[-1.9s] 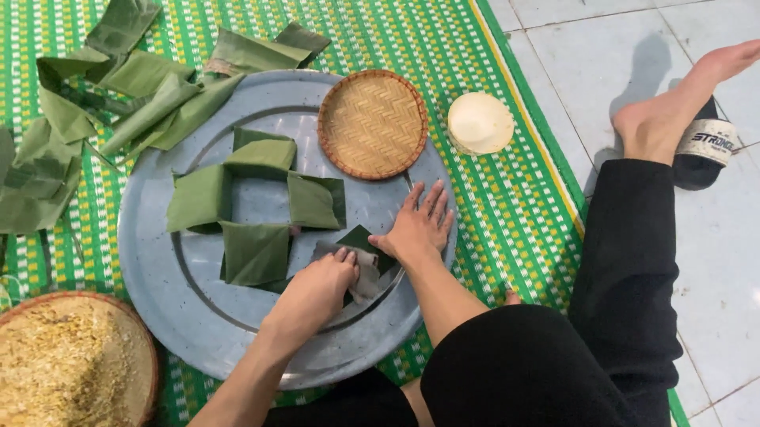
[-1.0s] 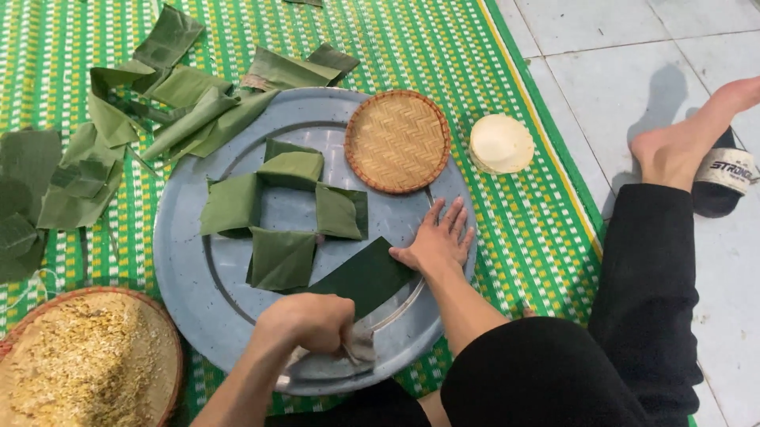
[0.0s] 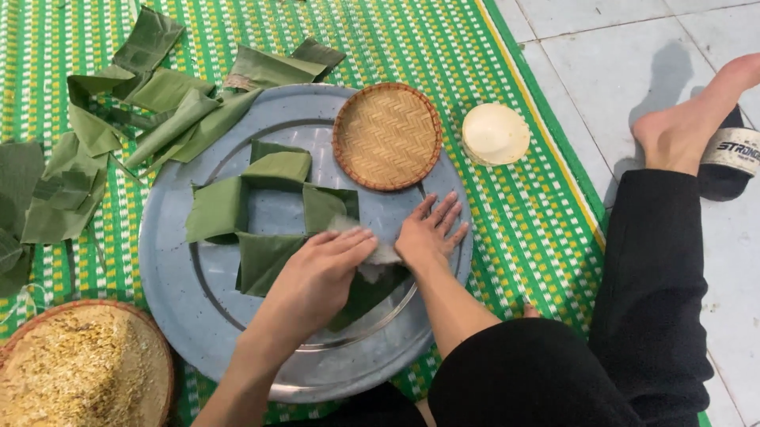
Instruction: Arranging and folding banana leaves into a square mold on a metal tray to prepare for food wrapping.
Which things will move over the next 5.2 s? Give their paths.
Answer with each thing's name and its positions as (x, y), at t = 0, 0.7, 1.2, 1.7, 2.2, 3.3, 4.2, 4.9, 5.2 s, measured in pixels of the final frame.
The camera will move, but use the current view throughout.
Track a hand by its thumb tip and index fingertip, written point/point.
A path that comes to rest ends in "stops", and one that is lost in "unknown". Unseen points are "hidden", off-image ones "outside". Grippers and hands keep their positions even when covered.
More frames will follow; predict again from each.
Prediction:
grey wiping cloth: (366, 251) (351, 351) (322, 320) (309, 242) (310, 235) (368, 262) (331, 356) (368, 284) (356, 316)
rectangular dark green banana leaf strip: (366, 294) (353, 282) (357, 289) (383, 277) (354, 288) (375, 253) (369, 264) (370, 251) (368, 262)
left hand: (354, 277)/(376, 255) (342, 343)/(342, 343) (313, 309)/(313, 314) (292, 232)/(304, 223) (288, 228)/(306, 213) (373, 289)/(382, 263) (322, 338)/(344, 341) (383, 317)/(381, 305) (357, 344)/(363, 338)
right hand: (400, 236)/(436, 199) (387, 253)/(434, 199) (367, 260)/(386, 246) (399, 234)/(388, 238) (358, 306)/(359, 275) (398, 249)/(377, 216) (400, 252)/(371, 211) (395, 244)/(369, 208) (397, 247)/(371, 210)

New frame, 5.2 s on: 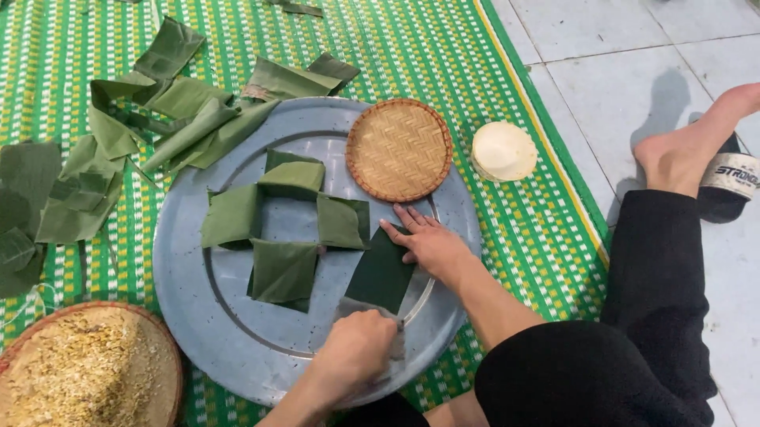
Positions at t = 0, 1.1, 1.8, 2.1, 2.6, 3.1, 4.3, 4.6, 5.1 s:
grey wiping cloth: (370, 326) (380, 327) (380, 294) (385, 312) (366, 280) (335, 223) (359, 319) (367, 322) (387, 324)
rectangular dark green banana leaf strip: (382, 273) (384, 272) (389, 262) (387, 272) (397, 271) (396, 253) (380, 278) (388, 289) (377, 277)
left hand: (371, 354)/(377, 348) (384, 353)/(380, 350) (385, 320)/(392, 303) (396, 343)/(394, 339) (346, 286)/(358, 296) (318, 229)/(335, 216) (382, 355)/(376, 353) (362, 323)/(385, 330) (383, 352)/(385, 354)
right hand: (409, 259)/(385, 222) (413, 257)/(386, 220) (416, 260)/(389, 225) (419, 258)/(391, 223) (415, 265)/(404, 205) (418, 272)/(408, 254) (419, 271)/(395, 252) (413, 271)/(405, 250) (396, 250)/(412, 261)

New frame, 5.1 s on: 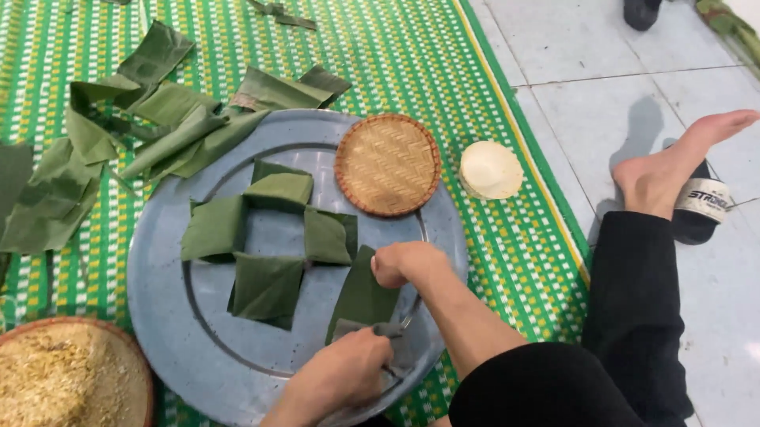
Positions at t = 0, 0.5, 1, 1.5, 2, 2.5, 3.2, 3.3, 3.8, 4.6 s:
grey wiping cloth: (373, 346) (325, 386) (354, 319) (340, 300) (334, 289) (319, 256) (325, 258) (327, 253) (349, 287) (328, 321)
rectangular dark green banana leaf strip: (363, 297) (367, 301) (349, 329) (351, 332) (357, 325) (363, 325) (360, 289) (360, 289) (370, 266) (362, 275)
left hand: (369, 376)/(371, 378) (325, 372)/(326, 377) (338, 302)/(360, 303) (330, 287)/(350, 281) (322, 276)/(343, 266) (302, 258)/(322, 247) (314, 256)/(333, 250) (314, 256)/(333, 246) (370, 308)/(386, 289) (371, 352)/(372, 352)
right hand: (383, 268)/(398, 279) (377, 293)/(398, 277) (378, 290)/(373, 258) (358, 330)/(397, 305) (353, 338)/(389, 302) (406, 302)/(383, 291) (403, 292)/(398, 250) (400, 293)/(393, 256) (408, 287)/(385, 258) (391, 260)/(402, 270)

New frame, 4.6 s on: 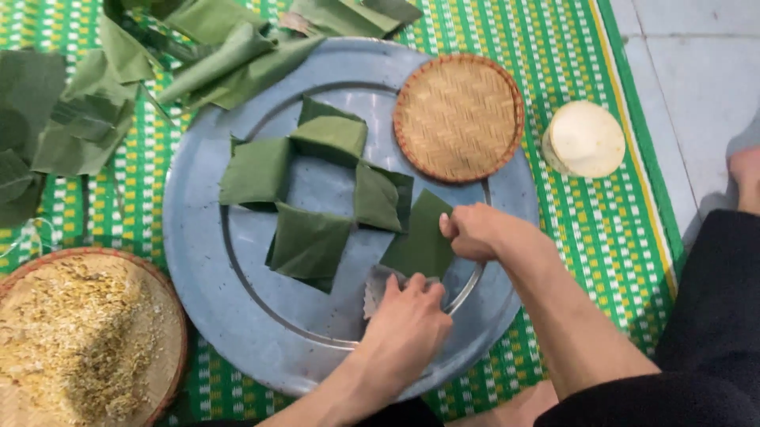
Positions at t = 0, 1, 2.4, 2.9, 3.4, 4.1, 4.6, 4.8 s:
grey wiping cloth: (387, 292) (460, 367) (473, 351) stops
rectangular dark green banana leaf strip: (422, 243) (421, 252) (315, 143) (364, 178) (369, 228) (350, 229) (341, 232) (344, 229)
square folded banana leaf mold: (321, 187) (321, 187) (320, 204) (341, 226) (351, 244) (350, 234) stops
left hand: (426, 328)/(426, 328) (451, 350)/(451, 349) (305, 153)/(324, 152) (349, 175)/(361, 180) (354, 247)/(360, 239) (316, 218)/(323, 206) (305, 214)/(311, 203) (306, 211)/(318, 205)
right hand: (453, 231)/(463, 242) (436, 250)/(470, 187) (333, 274)/(340, 209) (361, 288)/(343, 244) (369, 308)/(386, 275) (367, 280)/(355, 257) (354, 272)/(339, 261) (366, 263)/(345, 259)

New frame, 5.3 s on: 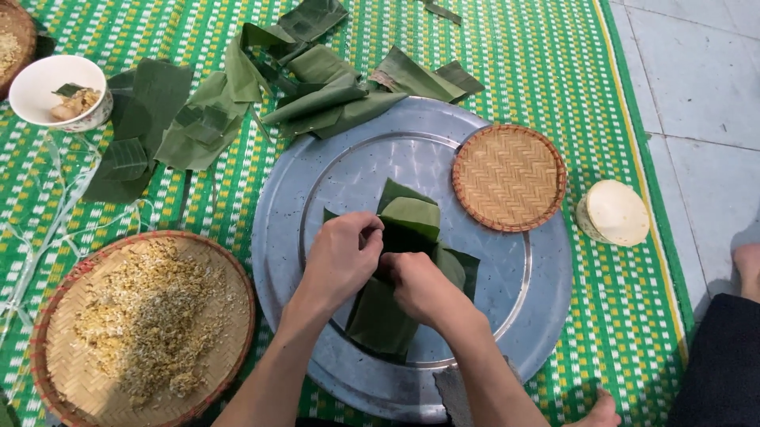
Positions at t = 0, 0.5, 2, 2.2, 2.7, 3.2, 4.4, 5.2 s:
rectangular dark green banana leaf strip: (398, 251) (405, 257) (413, 261) (416, 258) (411, 258) (407, 254) (424, 265) (420, 263)
square folded banana leaf mold: (398, 261) (400, 265) (397, 273) (396, 270) (398, 269) (397, 266) (422, 269) (417, 264)
left hand: (374, 232)/(383, 233) (371, 229)/(381, 228) (394, 254)/(390, 252) (394, 252)/(391, 255) (385, 246)/(384, 252) (377, 229)/(381, 227) (396, 261)/(395, 265) (405, 249)/(411, 231)
right hand: (393, 288)/(383, 276) (382, 303)/(380, 294) (378, 303)/(386, 284) (378, 301)/(388, 287) (370, 297)/(388, 264) (376, 274)/(391, 267) (400, 247)/(415, 238) (437, 259)/(433, 236)

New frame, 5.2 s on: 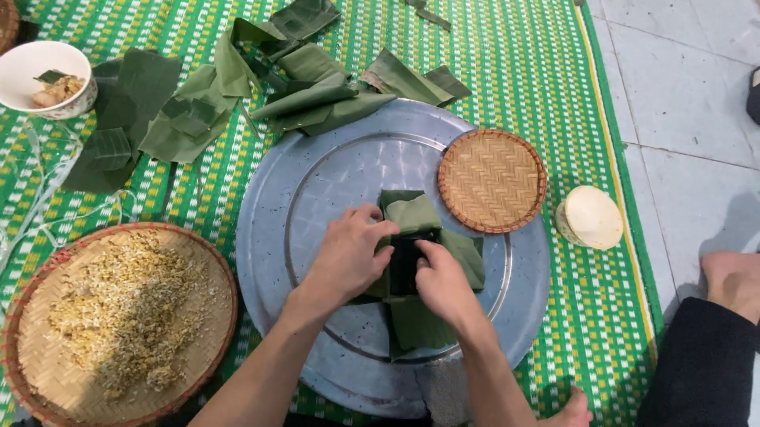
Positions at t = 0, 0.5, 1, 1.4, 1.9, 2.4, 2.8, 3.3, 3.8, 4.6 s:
rectangular dark green banana leaf strip: (404, 263) (408, 270) (409, 282) (411, 280) (414, 281) (414, 281) (414, 281) (414, 281) (388, 261) (377, 267)
square folded banana leaf mold: (401, 266) (404, 269) (402, 281) (404, 284) (406, 280) (402, 284) (402, 283) (399, 274) (386, 270) (384, 271)
left hand: (390, 250)/(396, 234) (392, 249)/(394, 238) (392, 255)/(392, 251) (391, 258)/(385, 257) (408, 251)/(406, 255) (406, 246)/(402, 252) (399, 248)/(393, 252) (392, 228)/(396, 228) (385, 239)/(387, 235) (383, 239)/(388, 235)
right hand: (421, 261)/(418, 239) (423, 264)/(448, 251) (428, 266)/(430, 258) (427, 256)/(425, 251) (442, 291)/(449, 279) (432, 284)/(435, 276) (427, 277)/(430, 274) (433, 284)/(429, 275) (377, 293)/(383, 249) (378, 290)/(389, 241)

